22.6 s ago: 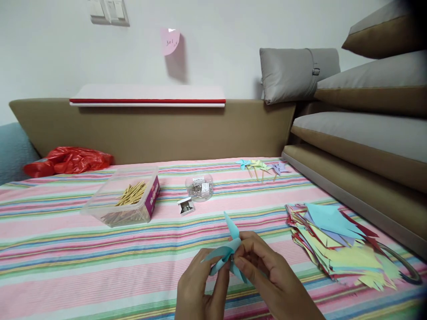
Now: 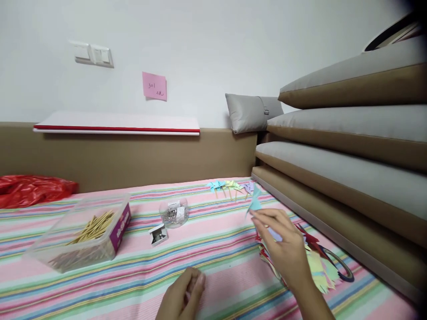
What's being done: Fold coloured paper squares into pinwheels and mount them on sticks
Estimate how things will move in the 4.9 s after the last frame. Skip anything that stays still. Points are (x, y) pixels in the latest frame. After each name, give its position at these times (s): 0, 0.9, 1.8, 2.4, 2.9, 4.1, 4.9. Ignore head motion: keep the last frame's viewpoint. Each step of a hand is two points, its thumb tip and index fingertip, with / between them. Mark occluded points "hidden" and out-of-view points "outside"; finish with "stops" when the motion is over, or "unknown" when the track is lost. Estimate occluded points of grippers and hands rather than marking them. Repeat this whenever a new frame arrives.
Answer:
light blue paper square: (257, 206) (186, 263) (189, 261) (188, 264) (189, 262) (194, 283) (194, 264)
left hand: (205, 275)/(207, 290) (186, 266)/(194, 258) (192, 269)/(191, 284) (194, 271)/(190, 290) (197, 272)/(197, 281) (197, 280)/(194, 273) (193, 270)/(193, 281)
right hand: (258, 221)/(250, 214) (200, 285)/(192, 287) (199, 273)/(193, 283) (200, 270)/(198, 277) (200, 270)/(201, 279) (194, 281)/(195, 284) (199, 265)/(191, 262)

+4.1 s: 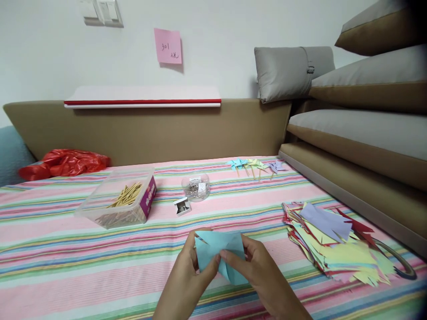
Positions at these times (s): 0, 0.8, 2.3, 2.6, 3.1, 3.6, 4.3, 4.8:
light blue paper square: (220, 252) (219, 235) (213, 233) (219, 237) stops
left hand: (223, 250)/(218, 243) (219, 241)/(218, 250) (213, 238)/(213, 249) (218, 241)/(214, 258) (218, 241)/(212, 260) (219, 243)/(216, 260) (219, 242)/(212, 261) (223, 247)/(210, 262)
right hand: (220, 251)/(220, 253) (225, 237)/(216, 233) (225, 236)/(221, 231) (223, 239)/(220, 245) (223, 238)/(220, 246) (221, 239)/(221, 247) (223, 237)/(220, 247) (220, 238)/(221, 253)

